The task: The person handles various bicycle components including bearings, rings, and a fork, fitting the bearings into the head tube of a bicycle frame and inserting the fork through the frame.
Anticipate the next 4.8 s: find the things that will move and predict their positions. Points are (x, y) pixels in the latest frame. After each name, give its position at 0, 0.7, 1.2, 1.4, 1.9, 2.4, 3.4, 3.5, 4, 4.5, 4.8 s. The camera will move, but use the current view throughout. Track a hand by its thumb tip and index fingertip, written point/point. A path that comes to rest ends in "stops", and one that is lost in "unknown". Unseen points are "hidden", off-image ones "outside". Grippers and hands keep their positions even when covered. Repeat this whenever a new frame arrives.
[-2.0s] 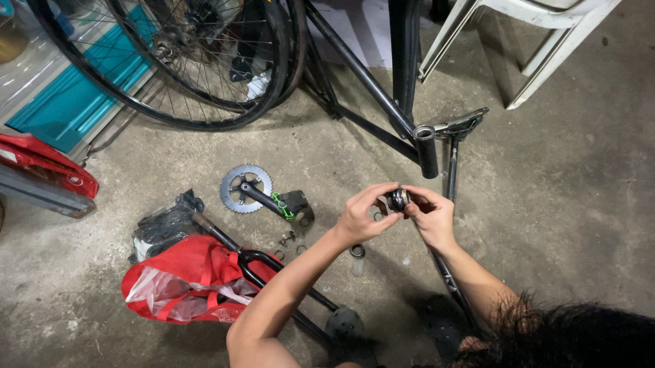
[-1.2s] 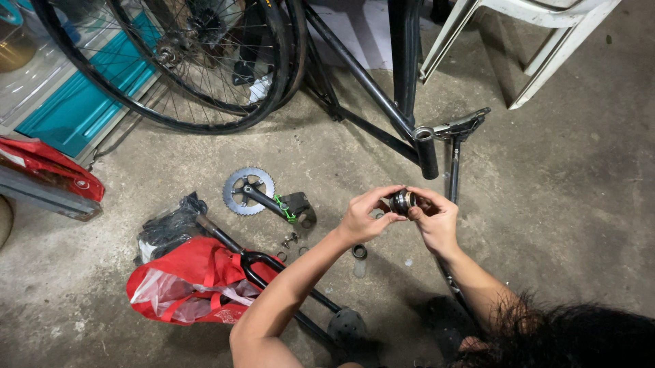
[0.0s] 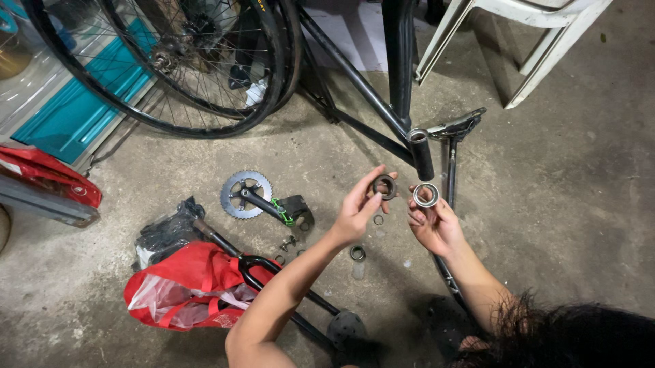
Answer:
dark headset cup: (384, 187) (375, 200) (381, 206) (350, 205) (296, 203) (311, 249) (324, 256) stops
silver-rimmed headset bearing cup: (426, 194) (415, 198) (401, 209) (395, 219) (370, 230) (343, 232) (339, 233) (345, 231) (362, 241) (361, 234) (361, 234)
left hand: (379, 196)/(382, 166) (389, 202)/(387, 200) (395, 203)/(387, 204) (393, 214)/(385, 211) (307, 204)/(305, 207) (305, 231)/(316, 234) (310, 257)/(299, 251) (307, 258)/(299, 253) (284, 254)/(284, 250) (307, 253)/(303, 242) (315, 249)/(312, 242)
right hand: (437, 195)/(415, 188) (433, 190)/(407, 190) (412, 200)/(395, 207) (401, 203)/(397, 225) (365, 222)/(367, 233) (340, 224)/(337, 223) (338, 226)/(336, 226) (345, 224)/(343, 224) (363, 235)/(363, 235) (370, 221)/(372, 212) (366, 211)/(363, 212)

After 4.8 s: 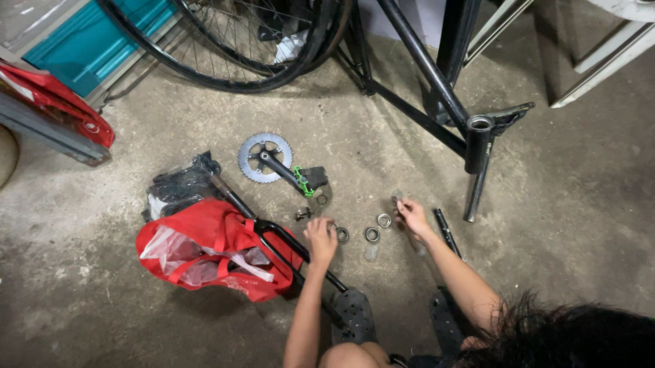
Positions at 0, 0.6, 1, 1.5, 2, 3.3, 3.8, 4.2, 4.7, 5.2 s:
thin headset ring: (396, 202) (363, 221) (358, 222) (373, 215) stops
left hand: (334, 228)/(332, 220) (366, 229)/(360, 213) (362, 230)/(356, 215) (376, 223)/(372, 207) (379, 222)/(371, 207) (379, 229)/(375, 215) (383, 231)/(377, 216) stops
right hand: (393, 196)/(389, 197) (371, 214)/(363, 222) (382, 232)/(381, 207) (374, 225)/(375, 206) stops

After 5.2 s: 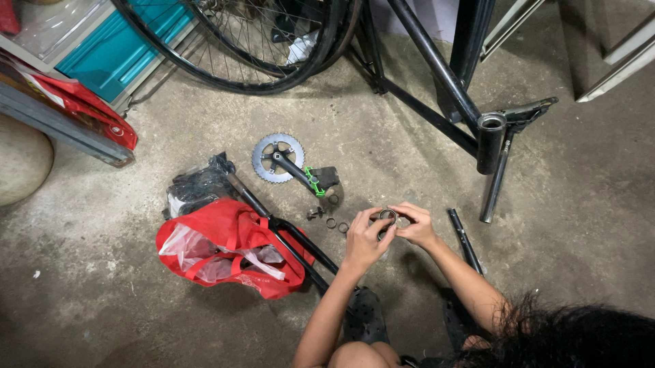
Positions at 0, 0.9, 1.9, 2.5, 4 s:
silver-rimmed headset bearing cup: (388, 217) (401, 210) (397, 208) (395, 223) hidden
thin headset ring: (387, 216) (401, 209) (397, 208) (383, 219) (378, 226)
left hand: (393, 227)/(389, 219) (385, 226)/(365, 204) (374, 221)/(361, 205) (386, 229)/(381, 223) (381, 236)/(377, 218)
right hand: (390, 225)/(391, 206) (399, 222)/(400, 201) (395, 220)/(397, 200) (387, 232)/(385, 212) (378, 240)/(380, 221)

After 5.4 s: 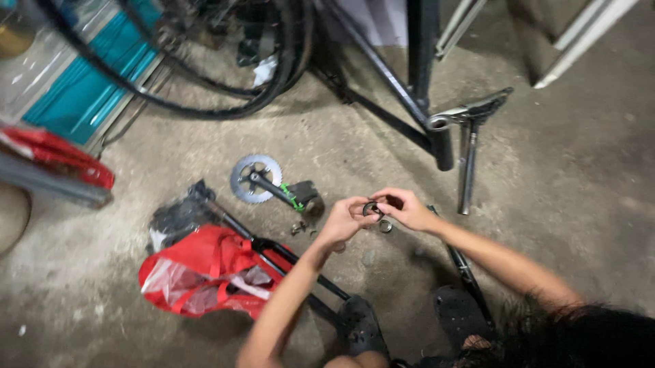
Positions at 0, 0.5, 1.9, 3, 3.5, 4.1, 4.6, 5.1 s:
black headset bearing cup: (372, 212) (474, 202) (463, 199) (470, 183) (464, 190) (471, 185) (479, 164) (480, 167)
left hand: (375, 218)/(373, 203) (459, 195)/(462, 198) (449, 188)/(455, 192) (453, 192)/(455, 178) (452, 198)/(452, 183) (453, 197)/(457, 177) (452, 168)/(462, 164) (455, 169)/(464, 166)
right hand: (380, 207)/(374, 199) (473, 196)/(463, 190) (465, 192)/(454, 187) (472, 188)/(462, 174) (465, 196)/(457, 183) (480, 187)/(469, 175) (498, 170)/(486, 176) (482, 189)/(484, 155)

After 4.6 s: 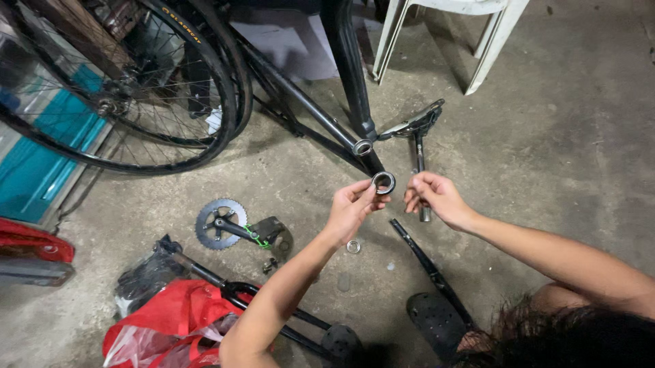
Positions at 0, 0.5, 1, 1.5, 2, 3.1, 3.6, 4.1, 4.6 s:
black headset bearing cup: (384, 183) (387, 186) (388, 199) (345, 219) (331, 255) stops
black handlebar tube: (433, 274) (433, 274) (433, 274) (433, 274) (433, 274) (433, 253) (426, 231) (407, 223) (391, 213)
left hand: (373, 188)/(383, 182) (376, 188)/(386, 184) (380, 196)/(386, 197) (347, 215)/(346, 211) (331, 253)/(335, 246) (329, 164)/(331, 157) (342, 142)/(350, 130) (347, 130)/(363, 133) (343, 130)/(364, 143)
right hand: (416, 182)/(409, 189) (402, 203)/(398, 172) (392, 212)/(389, 184) (402, 185)/(401, 186) (399, 196)/(401, 187) (432, 266)/(431, 249) (425, 243)/(415, 221) (408, 238)/(406, 224) (379, 217)/(386, 221)

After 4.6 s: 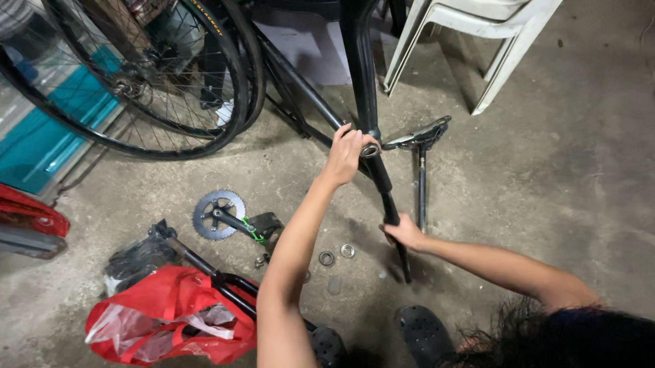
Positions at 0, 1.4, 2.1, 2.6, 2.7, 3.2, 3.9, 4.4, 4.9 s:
black handlebar tube: (393, 221) (391, 223) (398, 220) (402, 225) (404, 222) (403, 223) (405, 214) (404, 207) (408, 215)
left hand: (357, 132)/(375, 148) (352, 129)/(372, 136) (365, 128)/(360, 139) stops
right hand: (381, 224)/(387, 228) (384, 235)/(388, 237) (388, 227)/(390, 228) (393, 232)/(395, 234) (393, 232)/(396, 234) (392, 232)/(395, 233) (395, 224)/(400, 225) (395, 215)/(403, 219) (400, 222)/(409, 225)

